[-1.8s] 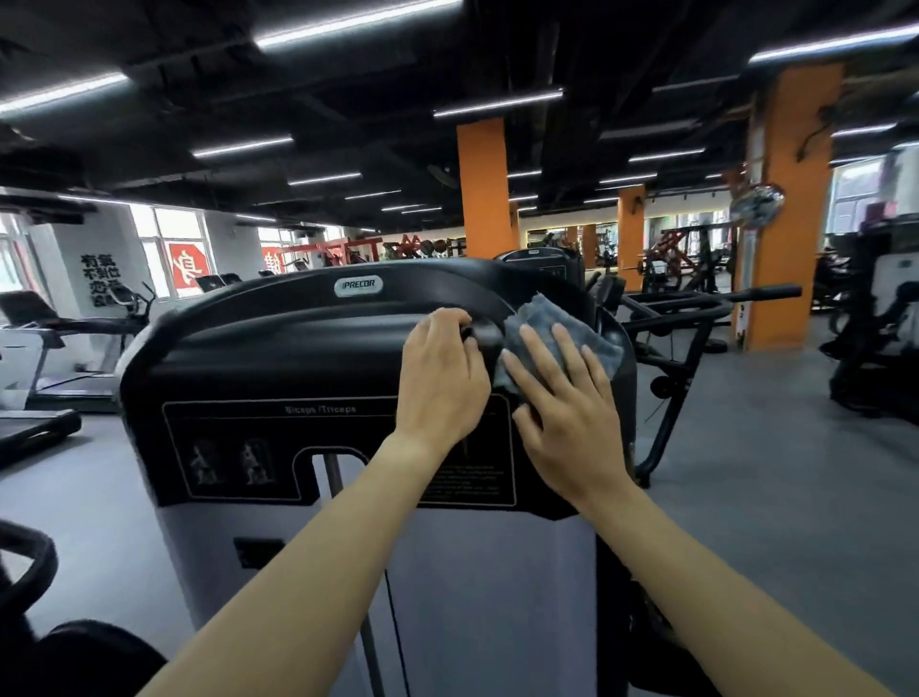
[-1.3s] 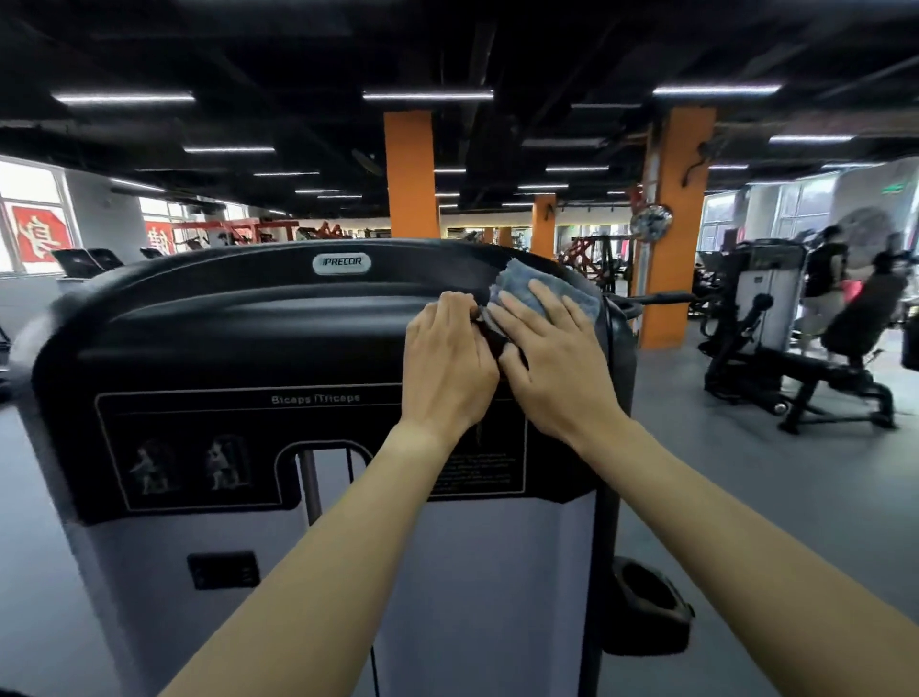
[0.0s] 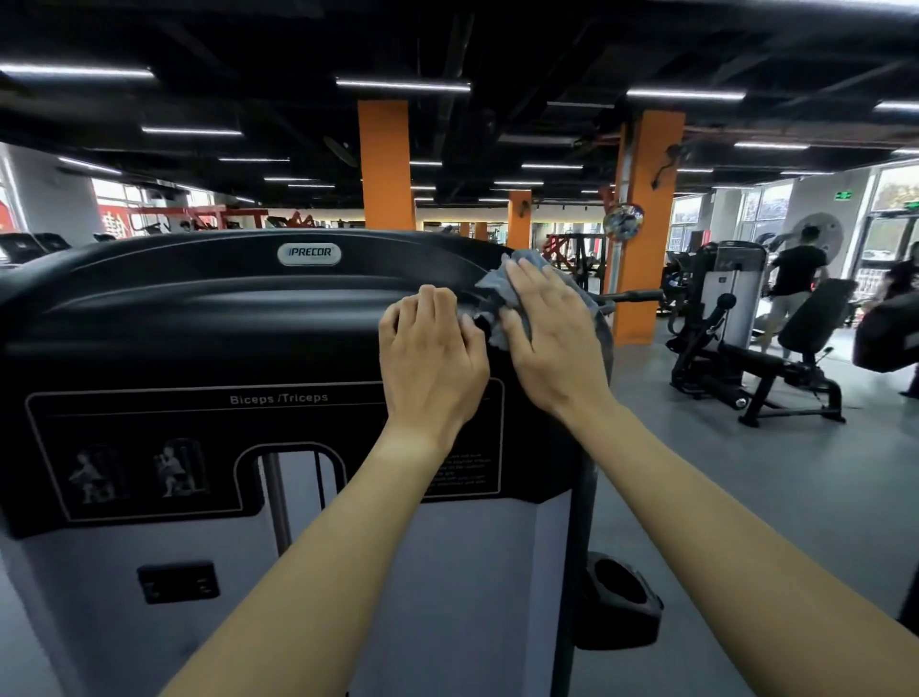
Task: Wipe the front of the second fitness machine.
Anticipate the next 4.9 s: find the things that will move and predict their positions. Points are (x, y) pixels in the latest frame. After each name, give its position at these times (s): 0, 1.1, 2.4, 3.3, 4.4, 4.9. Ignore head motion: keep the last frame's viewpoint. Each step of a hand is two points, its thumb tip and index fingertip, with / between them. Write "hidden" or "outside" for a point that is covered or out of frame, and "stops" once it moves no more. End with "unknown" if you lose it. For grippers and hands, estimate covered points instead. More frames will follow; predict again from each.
blue-grey cleaning cloth: (528, 295) (588, 320) (574, 315) (580, 365) (594, 418) (614, 501)
left hand: (460, 318)/(449, 319) (565, 342)/(497, 312) (552, 365)/(508, 309) (549, 442)/(523, 389) (568, 447)/(511, 419) (587, 499)/(579, 466)
right hand: (510, 309)/(515, 260) (598, 324)/(595, 293) (568, 349)/(537, 312) (548, 415)/(547, 365) (565, 466)/(584, 414) (630, 526)/(613, 488)

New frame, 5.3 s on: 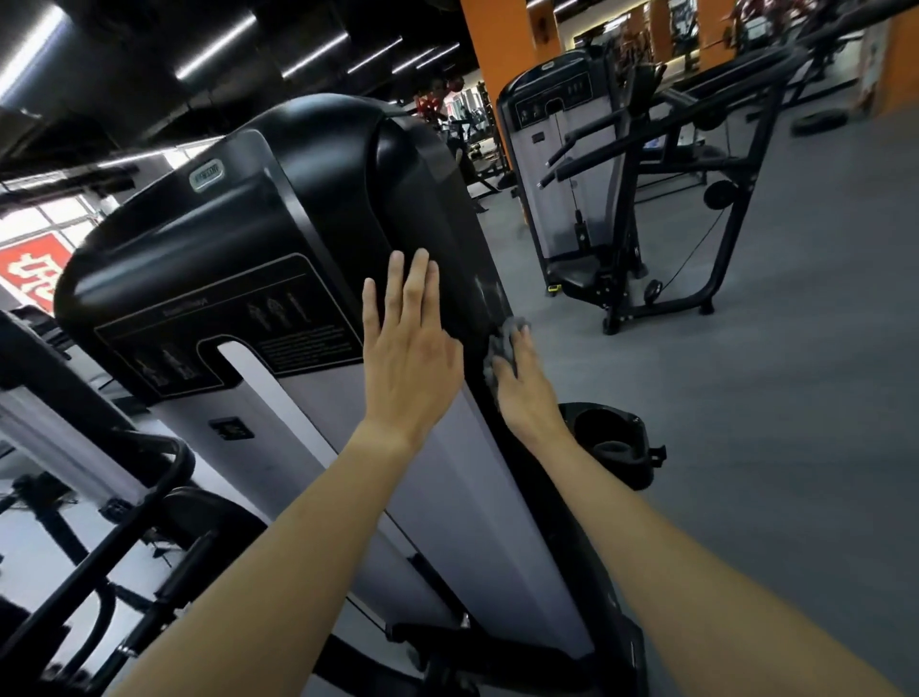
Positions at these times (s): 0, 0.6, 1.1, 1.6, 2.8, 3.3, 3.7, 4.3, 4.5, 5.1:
blue-grey cleaning cloth: (505, 348) (514, 351) (495, 310) (479, 283) (467, 225) (445, 209) (438, 206) (412, 197) (455, 282) (432, 381)
left hand: (440, 329)/(422, 261) (446, 317)/(422, 264) (451, 316)/(424, 264) (447, 325)/(423, 263) (464, 326)/(422, 263) (471, 329)/(425, 261) (451, 335)/(422, 260) (383, 338)/(372, 333) (388, 358)/(381, 358) (376, 413)/(374, 388)
right hand: (499, 354)/(513, 320) (506, 351)/(513, 328) (484, 318)/(494, 282) (467, 323)/(468, 275) (462, 216)/(459, 198) (435, 212)/(439, 177) (427, 236)/(430, 174) (407, 251)/(379, 188) (453, 333)/(431, 276) (443, 424)/(400, 389)

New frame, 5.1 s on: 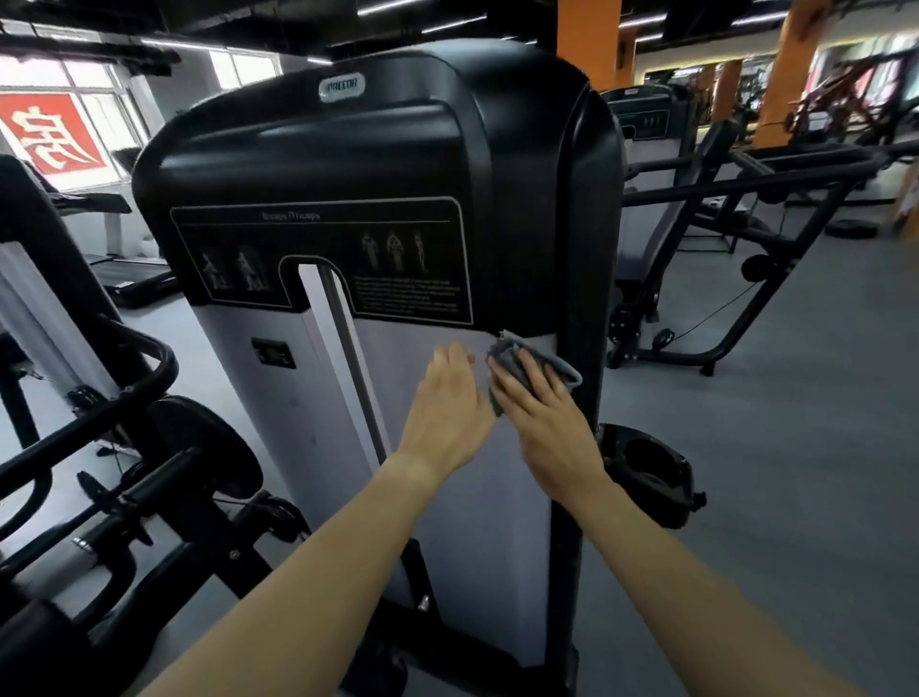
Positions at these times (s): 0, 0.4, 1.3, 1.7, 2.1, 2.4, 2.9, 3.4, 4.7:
blue-grey cleaning cloth: (528, 366) (564, 356) (600, 345) (603, 396) (662, 417) (617, 434) (617, 448) (619, 471) (678, 458)
left hand: (471, 382)/(470, 356) (482, 406)/(487, 382) (514, 396)/(507, 400) (552, 420)/(552, 426) (590, 429)/(595, 393) (580, 427)/(594, 386) (585, 427)/(594, 397) (575, 433)/(594, 405) (624, 479)/(617, 455)
right hand: (523, 412)/(497, 365) (560, 407)/(542, 342) (596, 357)/(625, 314) (618, 400)/(612, 364) (663, 414)/(660, 415) (596, 464)/(595, 436) (615, 488)/(604, 459) (613, 507)/(594, 483) (671, 482)/(656, 459)

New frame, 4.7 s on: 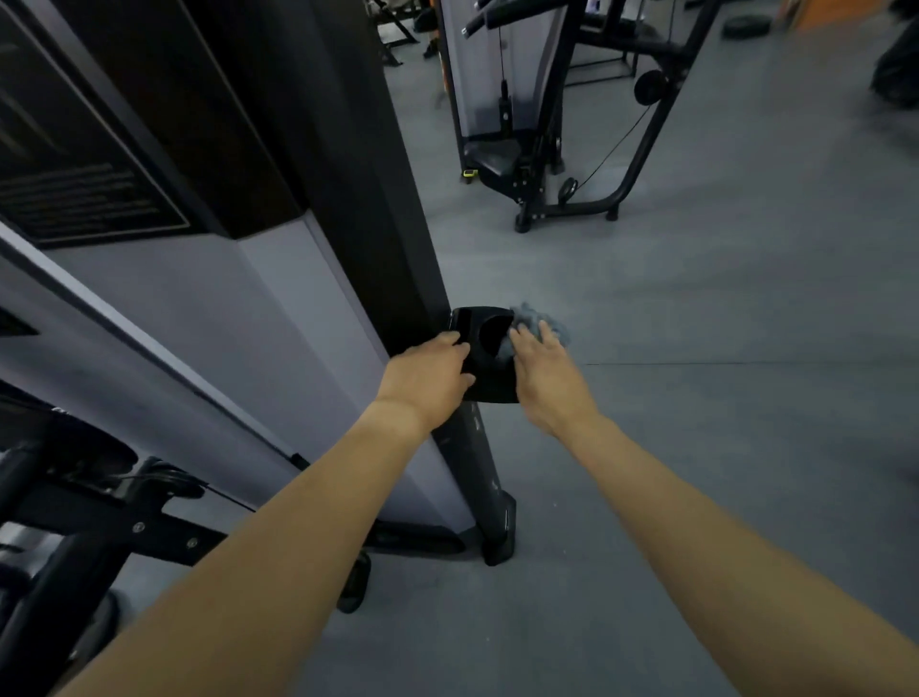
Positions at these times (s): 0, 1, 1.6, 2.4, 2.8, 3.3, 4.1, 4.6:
blue-grey cleaning cloth: (533, 331) (536, 357) (399, 339) (407, 377) (406, 418) (381, 422) (427, 415) (445, 424)
left hand: (470, 371)/(465, 345) (479, 359)/(457, 364) (339, 372)/(343, 391) (376, 429)/(348, 406) (376, 431)/(348, 408) (382, 442)/(343, 418) (384, 435)/(353, 415) (387, 438)/(351, 419)
right hand: (526, 359)/(513, 336) (526, 394)/(522, 355) (397, 336)/(401, 295) (392, 408)/(387, 373) (396, 441)/(384, 415) (383, 447)/(362, 424) (419, 437)/(417, 408) (430, 446)/(433, 423)

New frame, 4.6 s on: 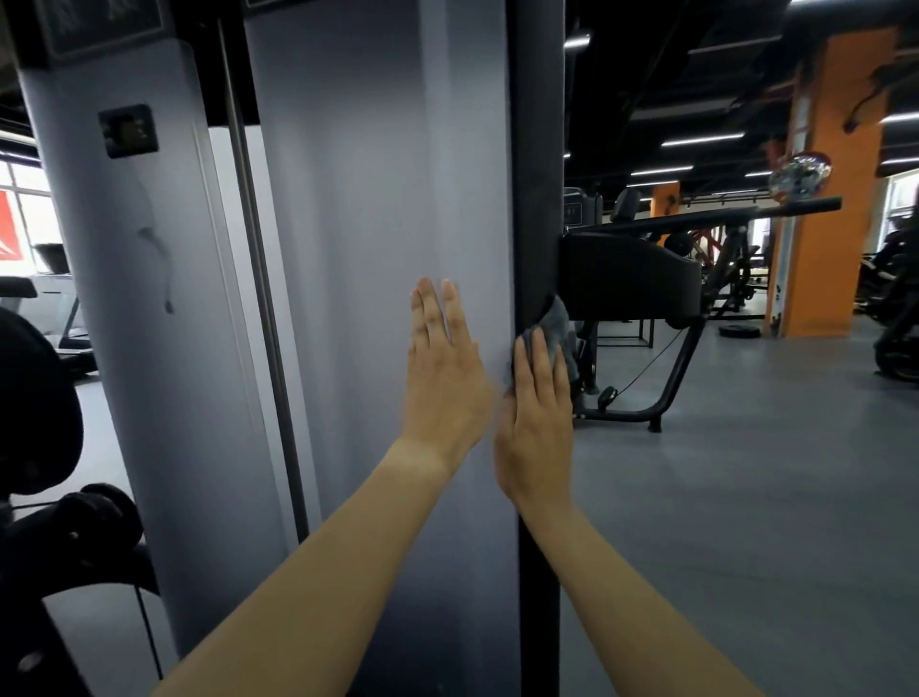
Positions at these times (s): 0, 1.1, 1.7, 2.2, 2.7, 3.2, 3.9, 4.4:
blue-grey cleaning cloth: (549, 342) (562, 389) (560, 391) (567, 418) (560, 372) (542, 359) (529, 409) (493, 445)
left hand: (468, 344)/(436, 286) (495, 350)/(440, 297) (515, 405)/(501, 342) (525, 405)/(501, 342) (521, 401)/(500, 342) (526, 414)/(502, 345) (488, 444)/(442, 373) (441, 462)/(417, 407)
right hand: (518, 388)/(531, 341) (543, 413)/(562, 381) (543, 413)/(565, 376) (575, 412)/(555, 409) (547, 380)/(558, 357) (518, 397)/(520, 352) (514, 433)/(527, 383) (482, 496)/(460, 452)

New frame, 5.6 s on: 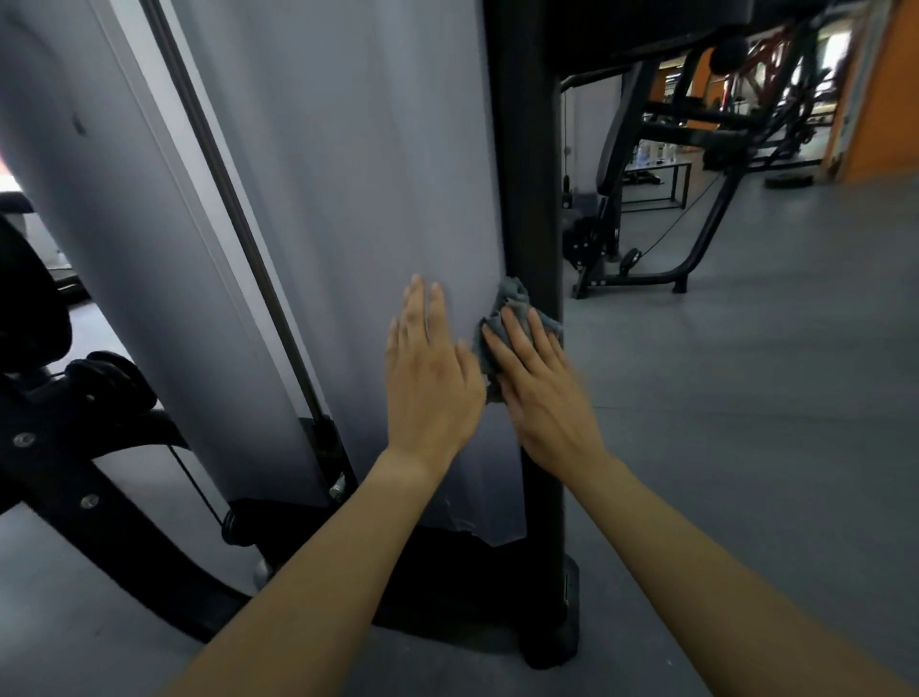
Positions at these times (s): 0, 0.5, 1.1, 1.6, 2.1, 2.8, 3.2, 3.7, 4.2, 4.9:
blue-grey cleaning cloth: (515, 333) (555, 325) (546, 309) (549, 359) (550, 381) (542, 428) (543, 469) (545, 488) (534, 503) (532, 509)
left hand: (455, 341)/(427, 284) (505, 343)/(444, 276) (509, 344)/(444, 279) (508, 345)/(446, 279) (499, 354)/(443, 281) (471, 466)/(445, 438) (455, 504)/(442, 473) (441, 529)/(430, 498) (438, 542)/(431, 517) (491, 533)/(480, 517)
right hand: (507, 373)/(496, 320) (553, 331)/(552, 305) (557, 300)/(545, 287) (558, 349)/(561, 334) (548, 385)/(560, 359) (535, 435)/(546, 407) (528, 473)/(542, 446) (538, 495)/(557, 462) (526, 508)/(533, 491) (520, 523)/(529, 498)

